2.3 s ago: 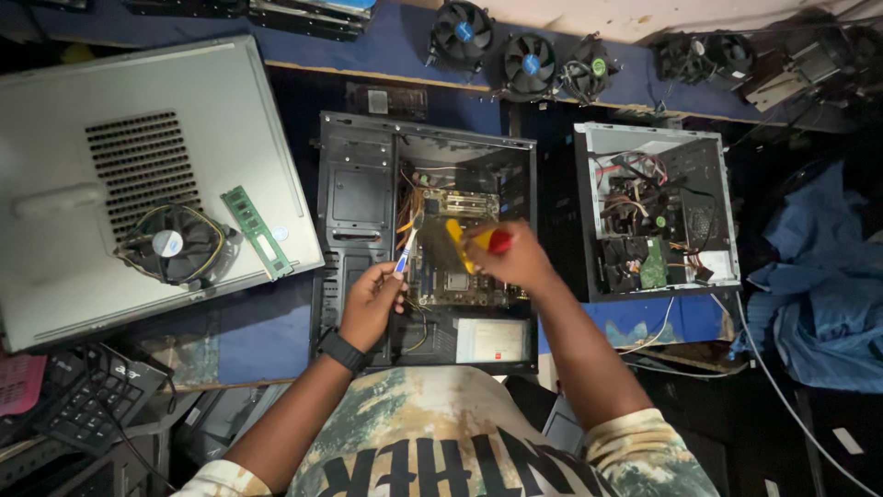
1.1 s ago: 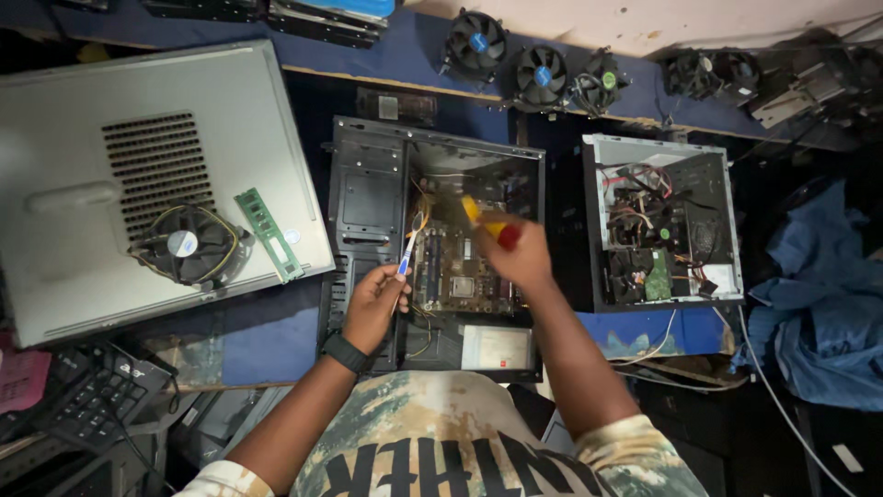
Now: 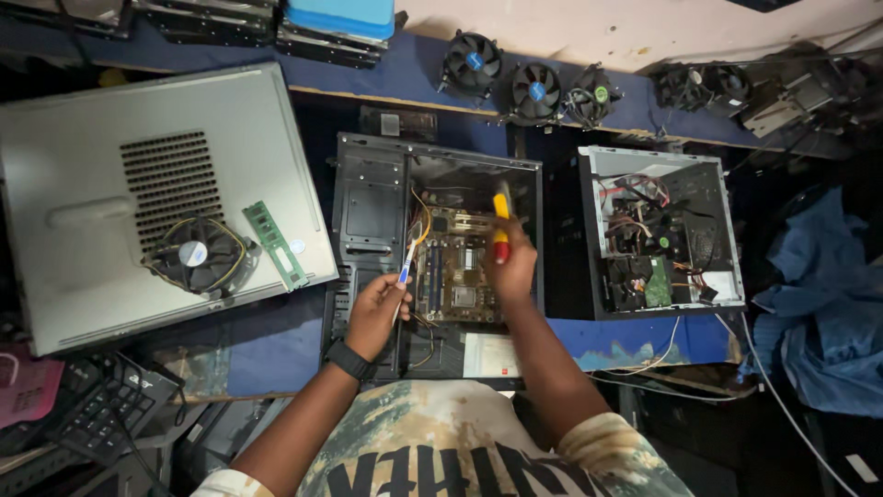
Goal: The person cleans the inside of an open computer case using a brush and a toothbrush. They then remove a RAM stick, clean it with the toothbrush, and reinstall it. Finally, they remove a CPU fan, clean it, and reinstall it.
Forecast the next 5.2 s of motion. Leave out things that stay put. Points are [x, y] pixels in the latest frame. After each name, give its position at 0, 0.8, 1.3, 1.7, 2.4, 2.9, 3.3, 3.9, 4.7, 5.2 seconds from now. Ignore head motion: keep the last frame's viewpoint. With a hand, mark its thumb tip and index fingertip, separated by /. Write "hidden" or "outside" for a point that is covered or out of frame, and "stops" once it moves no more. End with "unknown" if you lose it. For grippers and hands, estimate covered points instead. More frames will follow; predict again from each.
yellow and red paintbrush: [502, 215] [463, 217] [478, 209] [422, 197] [421, 285] [435, 305] [452, 310] [516, 260] [474, 262] [486, 250]
white and blue toothbrush: [406, 273] [401, 272] [401, 272] [406, 305] [318, 320] [312, 339] [302, 354] [345, 336] [355, 339] [357, 336]
left hand: [401, 288]/[410, 284] [399, 287]/[407, 282] [398, 286]/[407, 281] [393, 317]/[402, 328] [316, 336]/[330, 337] [313, 349]/[327, 353] [303, 365]/[318, 366] [348, 352]/[357, 347] [356, 352]/[364, 348] [358, 352]/[366, 347]
right hand: [495, 235]/[498, 223] [470, 246]/[463, 231] [471, 229]/[477, 220] [436, 219]/[432, 204] [436, 267]/[428, 261] [456, 314]/[449, 305] [466, 310]/[461, 298] [511, 280]/[520, 267] [499, 323]/[486, 279] [482, 277]/[475, 265]

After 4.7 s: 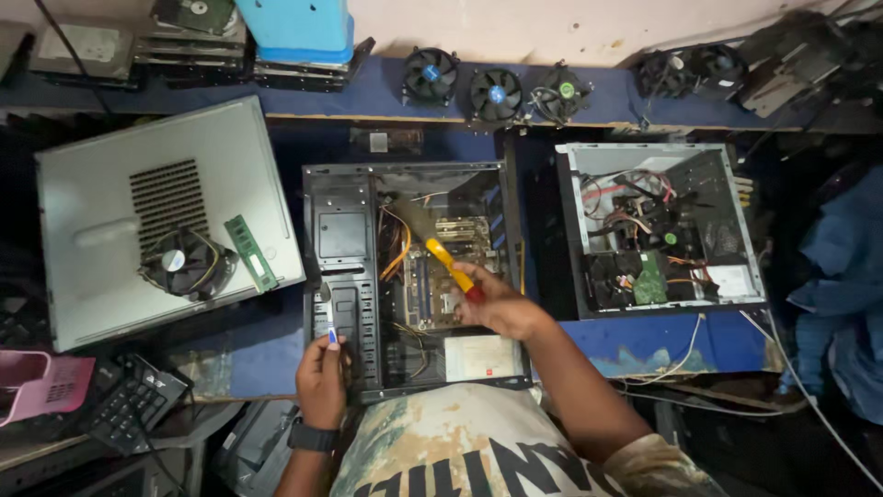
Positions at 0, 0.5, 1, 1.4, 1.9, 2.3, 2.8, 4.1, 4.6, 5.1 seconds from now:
yellow and red paintbrush: [439, 253] [463, 245] [440, 245] [470, 235] [440, 249] [429, 238] [431, 233] [476, 238] [476, 312] [452, 303]
right hand: [465, 309]/[454, 269] [460, 271]/[455, 261] [446, 271]/[446, 251] [460, 262]/[476, 250] [441, 281]/[444, 264] [436, 273]/[442, 246] [448, 263]/[446, 241] [489, 273]/[486, 251] [517, 319]/[493, 308] [492, 299]/[474, 294]

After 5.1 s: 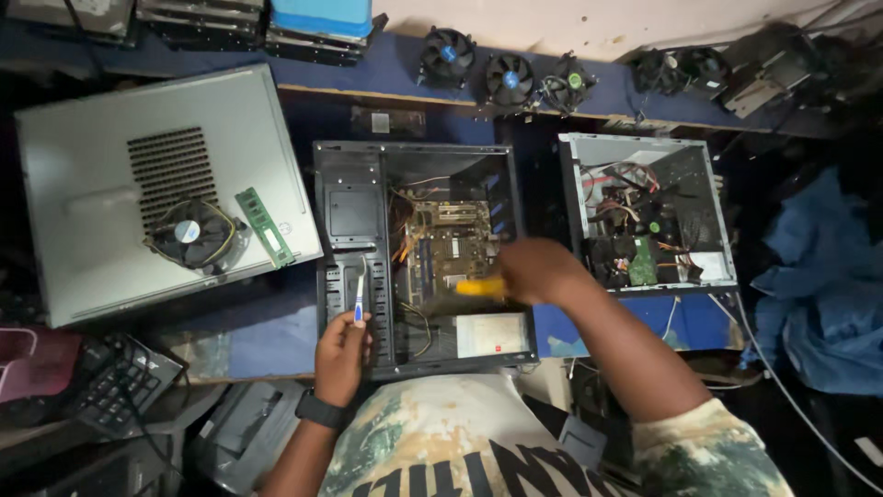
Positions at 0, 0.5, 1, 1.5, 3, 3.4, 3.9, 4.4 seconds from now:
yellow and red paintbrush: [475, 287] [458, 239] [462, 217] [486, 223] [499, 275] [490, 272] [475, 268] [456, 284]
white and blue toothbrush: [359, 311] [367, 306] [363, 293] [363, 292] [355, 289] stops
left hand: [362, 323]/[369, 318] [365, 319]/[375, 319] [361, 311]/[371, 310] [361, 308]/[372, 306] [355, 303]/[366, 300] stops
right hand: [515, 283]/[496, 279] [495, 254]/[485, 246] [492, 222]/[486, 208] [502, 232]/[502, 225] [518, 275]/[518, 273] [499, 266]/[501, 262] [486, 272]/[485, 262] [477, 289]/[473, 275]

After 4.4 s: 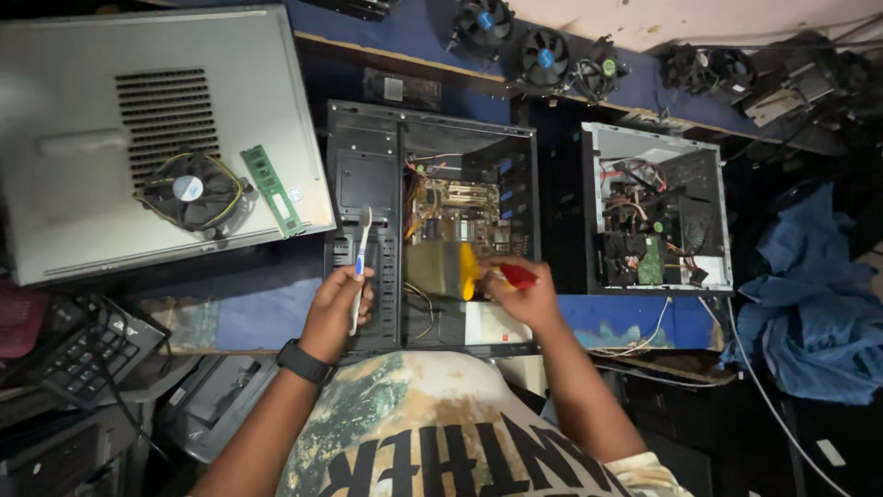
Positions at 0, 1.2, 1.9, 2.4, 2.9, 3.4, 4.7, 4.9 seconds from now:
yellow and red paintbrush: [469, 271] [502, 207] [497, 219] [515, 203] [519, 208] [534, 208] [510, 266] [519, 272]
white and blue toothbrush: [360, 265] [330, 273] [331, 275] [331, 276] [330, 278] [328, 276] [321, 269] [322, 271]
left hand: [360, 278]/[370, 276] [341, 285]/[342, 275] [343, 290]/[342, 280] [343, 291]/[342, 283] [343, 289]/[344, 281] [340, 290]/[341, 282] [334, 285]/[335, 277] [333, 284]/[334, 275]
right hand: [492, 277]/[488, 263] [507, 230]/[509, 215] [510, 224]/[508, 213] [527, 224]/[528, 213] [513, 226]/[523, 214] [536, 232]/[541, 218] [518, 300]/[517, 278] [539, 299]/[531, 277]

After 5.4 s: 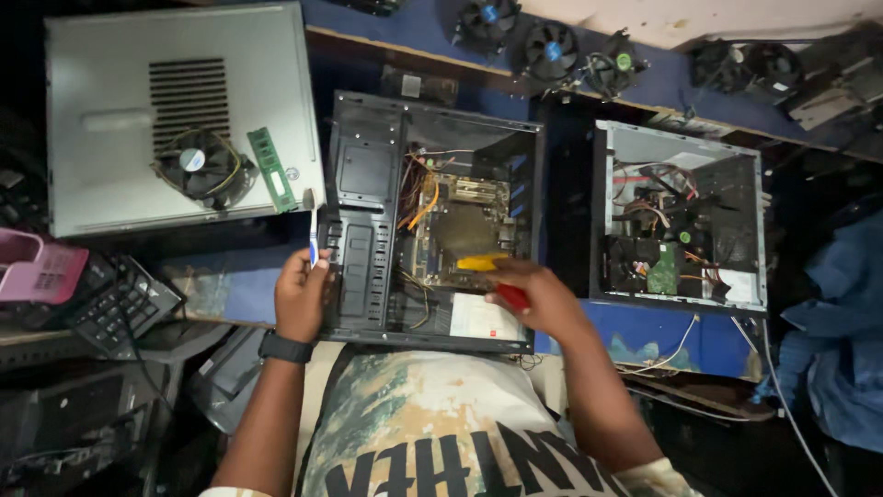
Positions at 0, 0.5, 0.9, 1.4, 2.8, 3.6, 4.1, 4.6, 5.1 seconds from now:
yellow and red paintbrush: [481, 262] [471, 230] [462, 261] [483, 243] [491, 241] [520, 198] [486, 207] [505, 189] [498, 196]
white and blue toothbrush: [313, 248] [316, 249] [311, 249] [348, 256] [354, 254] [349, 248] stops
left hand: [324, 263]/[326, 256] [326, 262]/[329, 257] [322, 261]/[327, 256] [354, 271]/[354, 262] [360, 267]/[360, 261] [355, 266]/[357, 258] stops
right hand: [486, 302]/[486, 277] [482, 257]/[482, 240] [479, 262]/[481, 252] [488, 259]/[492, 250] [507, 246]/[509, 239] [516, 224]/[524, 213] [494, 228]/[503, 215] [503, 218]/[510, 204] [501, 220]/[511, 206]

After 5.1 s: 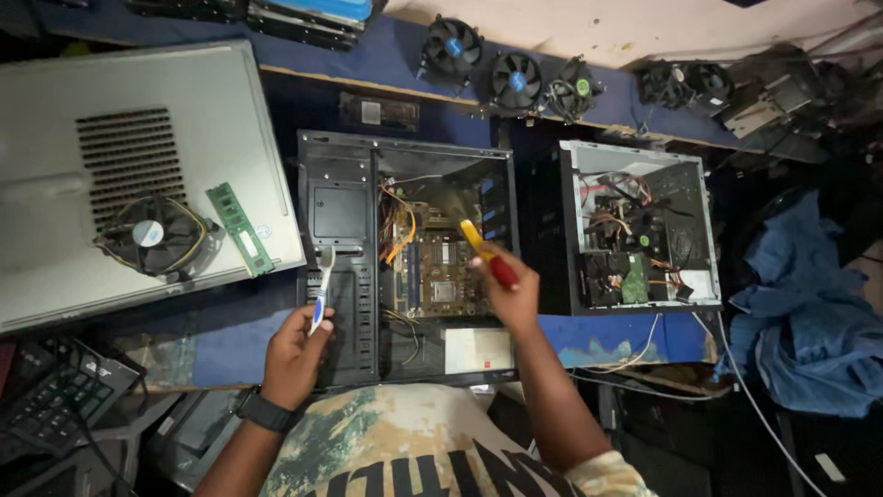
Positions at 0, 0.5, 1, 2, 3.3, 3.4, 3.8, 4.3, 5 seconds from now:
yellow and red paintbrush: [473, 237] [476, 246] [477, 268] [476, 279] [456, 255] [459, 244] [458, 238] [465, 276] [460, 293]
white and blue toothbrush: [319, 306] [319, 307] [337, 318] [338, 311] [330, 312] stops
right hand: [479, 263]/[487, 246] [478, 271]/[485, 259] [482, 287]/[489, 273] [473, 301]/[482, 294] [471, 247]/[469, 244] [480, 240]/[479, 237] [481, 234]/[480, 234] [485, 273]/[482, 270] [473, 292]/[475, 284]

